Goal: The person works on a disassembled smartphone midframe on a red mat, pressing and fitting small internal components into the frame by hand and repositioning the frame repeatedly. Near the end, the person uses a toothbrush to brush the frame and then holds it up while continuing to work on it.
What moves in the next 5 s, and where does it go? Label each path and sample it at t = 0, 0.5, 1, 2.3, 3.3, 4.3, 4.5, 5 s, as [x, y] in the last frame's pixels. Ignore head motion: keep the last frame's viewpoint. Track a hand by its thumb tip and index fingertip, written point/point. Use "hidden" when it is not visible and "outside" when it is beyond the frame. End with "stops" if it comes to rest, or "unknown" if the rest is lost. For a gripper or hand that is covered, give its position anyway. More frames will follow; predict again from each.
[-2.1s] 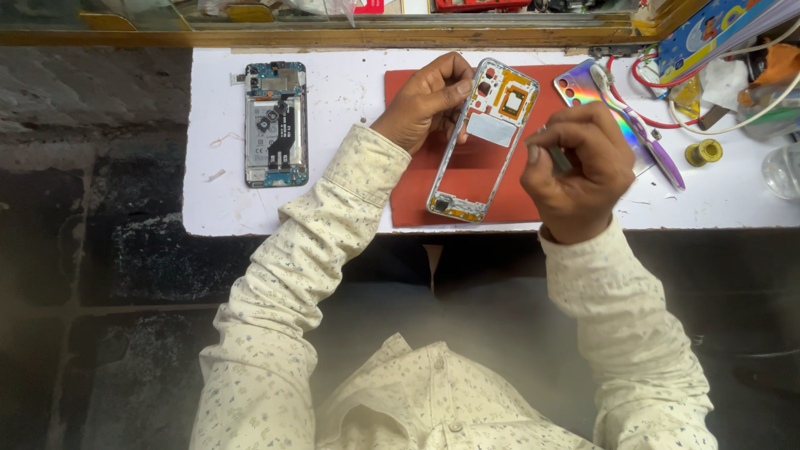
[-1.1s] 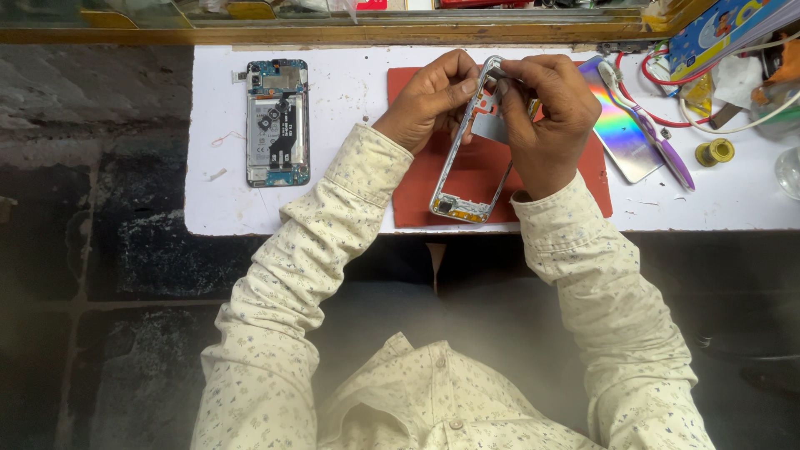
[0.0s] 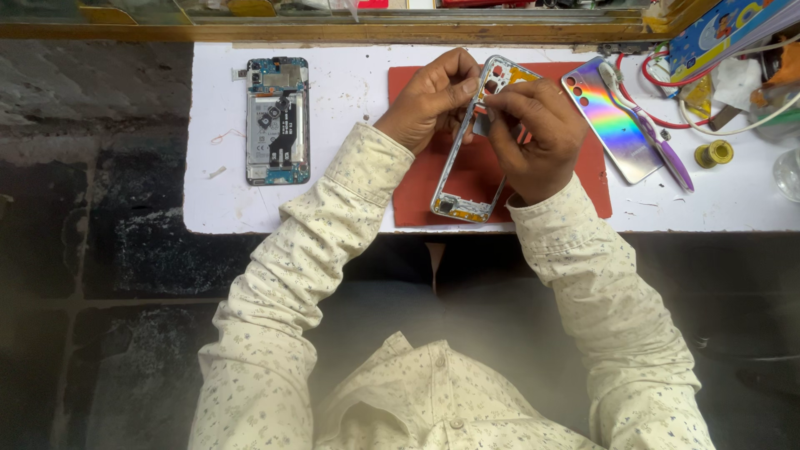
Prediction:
small metal scraper blade: [488, 109] [491, 97] [488, 106] [487, 105] [493, 95] [494, 95] [504, 73] [478, 126]
right hand: [494, 108]/[493, 97] [503, 100]/[498, 88] [498, 105]/[494, 95] [497, 107]/[495, 95] [496, 98]/[499, 87] [500, 97]/[504, 88] [504, 70]/[513, 62] [484, 122]/[488, 116]

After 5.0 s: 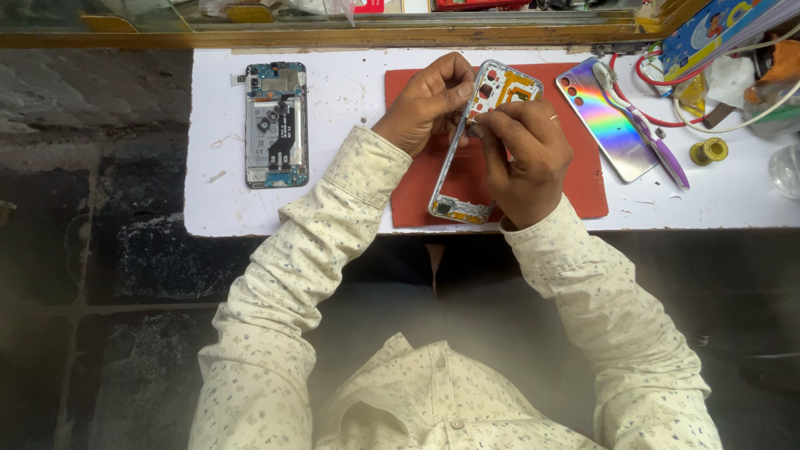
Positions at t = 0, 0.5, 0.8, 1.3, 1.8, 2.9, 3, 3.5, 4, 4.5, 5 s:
small metal scraper blade: [474, 126] [507, 109] [494, 115] [488, 116] [477, 119] [482, 124] [479, 122] stops
right hand: [479, 123]/[483, 117] [512, 107]/[517, 101] [499, 116]/[508, 111] [494, 119]/[499, 111] [482, 117]/[487, 109] [488, 124]/[492, 115] [486, 123]/[489, 117] [482, 121]/[486, 115] [485, 117]/[488, 112] [483, 121]/[485, 113] [486, 114]/[489, 111]

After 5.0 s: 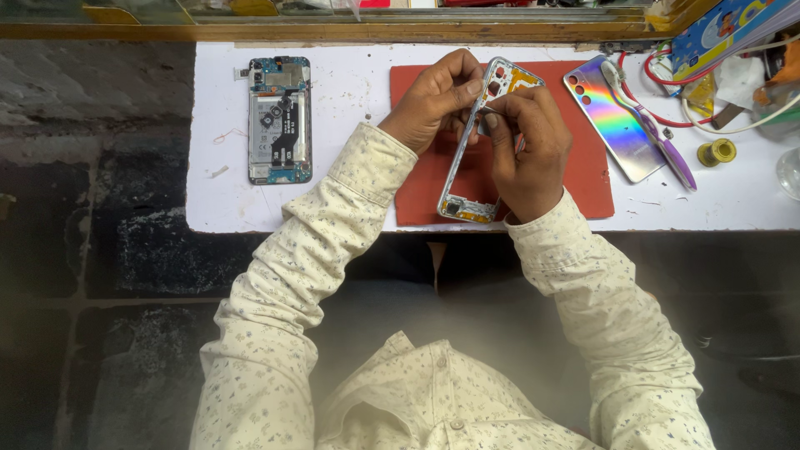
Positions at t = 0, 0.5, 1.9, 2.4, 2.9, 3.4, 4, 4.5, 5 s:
silver smartphone midframe: [491, 141] [492, 141] [486, 138] [483, 140] [483, 134] [485, 131] [497, 113] stops
small metal scraper blade: [485, 116] [487, 116] [523, 89] [518, 85] [512, 69] [514, 66] [559, 56] [499, 91] [501, 84]
left hand: [480, 80]/[477, 88] [481, 79]/[478, 87] [473, 76]/[473, 85] [474, 81]/[464, 88] [470, 79]/[466, 84] [463, 90]/[474, 73] [461, 85]/[482, 66] [475, 96]/[487, 78] [477, 96]/[487, 79]
right hand: [492, 112]/[496, 110] [493, 114]/[497, 111] [523, 90]/[529, 88] [525, 86]/[528, 80] [515, 79]/[519, 69] [518, 73]/[521, 65] [551, 50]/[551, 49] [505, 91]/[508, 86] [505, 84]/[505, 81]

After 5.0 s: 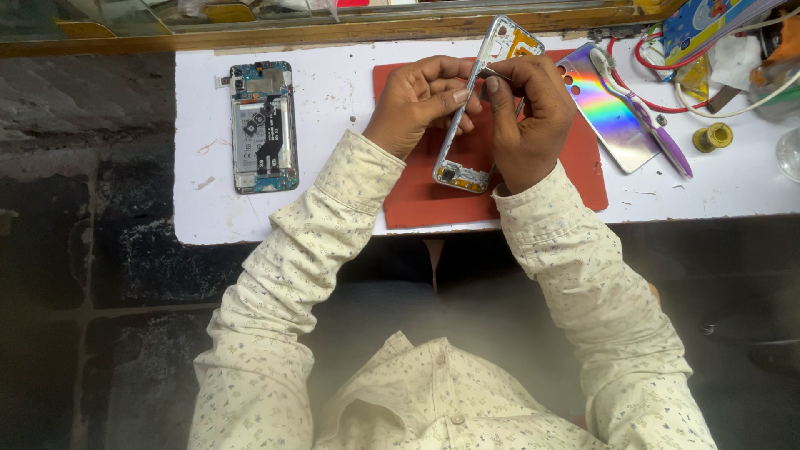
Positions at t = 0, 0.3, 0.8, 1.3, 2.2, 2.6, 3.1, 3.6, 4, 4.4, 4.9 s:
small metal scraper blade: [488, 77] [487, 76] [487, 85] [485, 89] [535, 67] [536, 58] [520, 71] [517, 66] [527, 59] [530, 52] [531, 51]
left hand: [465, 90]/[474, 72] [465, 90]/[475, 72] [466, 95]/[475, 75] [470, 91]/[478, 73] [461, 87]/[470, 70] [459, 82]/[459, 83] [457, 86]/[446, 93] [454, 90]/[444, 92] [441, 80]/[431, 85] [463, 76]/[452, 85] [466, 99]/[464, 84]
right hand: [491, 77]/[491, 74] [492, 74]/[493, 71] [492, 81]/[495, 79] [491, 86]/[494, 81] [545, 71]/[548, 65] [537, 61]/[539, 56] [522, 73]/[527, 62] [519, 69]/[524, 56] [525, 60]/[527, 54] [533, 54]/[534, 49] [532, 53]/[533, 50]

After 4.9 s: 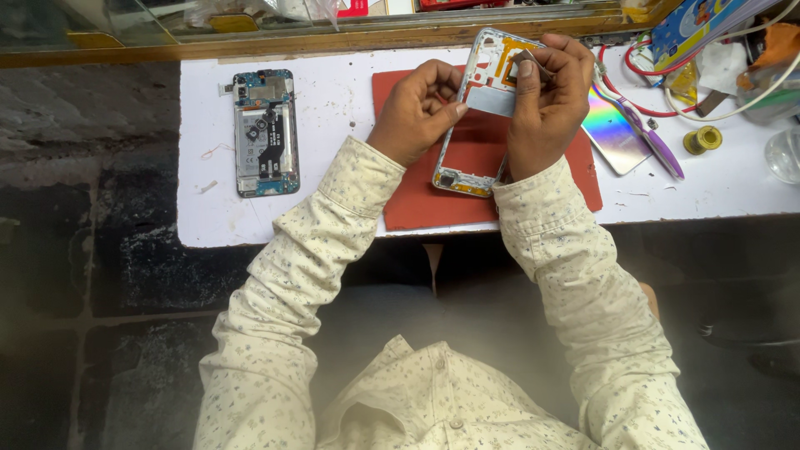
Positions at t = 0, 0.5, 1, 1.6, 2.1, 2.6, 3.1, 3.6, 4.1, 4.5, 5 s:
silver smartphone midframe: [490, 112] [496, 106] [499, 105] [499, 105] [501, 104] [502, 103] [501, 105] [501, 101] [496, 105] [485, 105] [488, 109]
small metal scraper blade: [525, 59] [491, 85] [492, 89] [481, 110] [491, 91] [491, 91] [483, 108] [487, 102] [481, 99] [484, 94] [475, 105]
left hand: [463, 105]/[461, 90] [469, 110]/[478, 73] [472, 112]/[482, 71] [472, 112]/[485, 67] [474, 115]/[485, 72] [472, 115]/[482, 73] [471, 115]/[481, 70] [473, 114]/[484, 67] [463, 97]/[487, 68] [464, 90]/[487, 61] [462, 85]/[485, 67]
right hand: [526, 61]/[527, 58] [494, 86]/[499, 77] [495, 90]/[498, 83] [488, 110]/[486, 104] [498, 94]/[499, 86] [497, 96]/[498, 86] [491, 107]/[491, 102] [496, 103]/[498, 97] [488, 102]/[489, 95] [491, 97]/[492, 87] [480, 107]/[479, 95]

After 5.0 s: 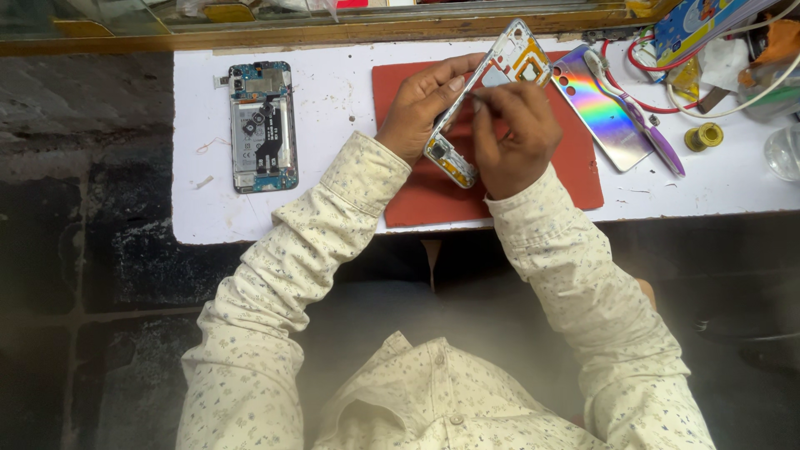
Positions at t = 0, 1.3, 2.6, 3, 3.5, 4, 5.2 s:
silver smartphone midframe: [489, 104] [484, 102] [485, 98] [484, 99] [483, 97] [483, 98] [477, 93]
small metal scraper blade: [476, 100] [472, 107] [457, 122] [447, 135] [447, 134] [441, 139] [461, 118]
left hand: [462, 79]/[485, 61] [460, 80]/[485, 58] [458, 78]/[482, 55] [459, 77]/[481, 52] [460, 74]/[481, 51] [461, 76]/[482, 53] [456, 71]/[475, 46]
right hand: [481, 102]/[480, 90] [476, 111]/[475, 99] [466, 125]/[461, 111] [458, 136]/[455, 125] [458, 137]/[453, 126] [450, 143]/[447, 131] [469, 120]/[467, 110]

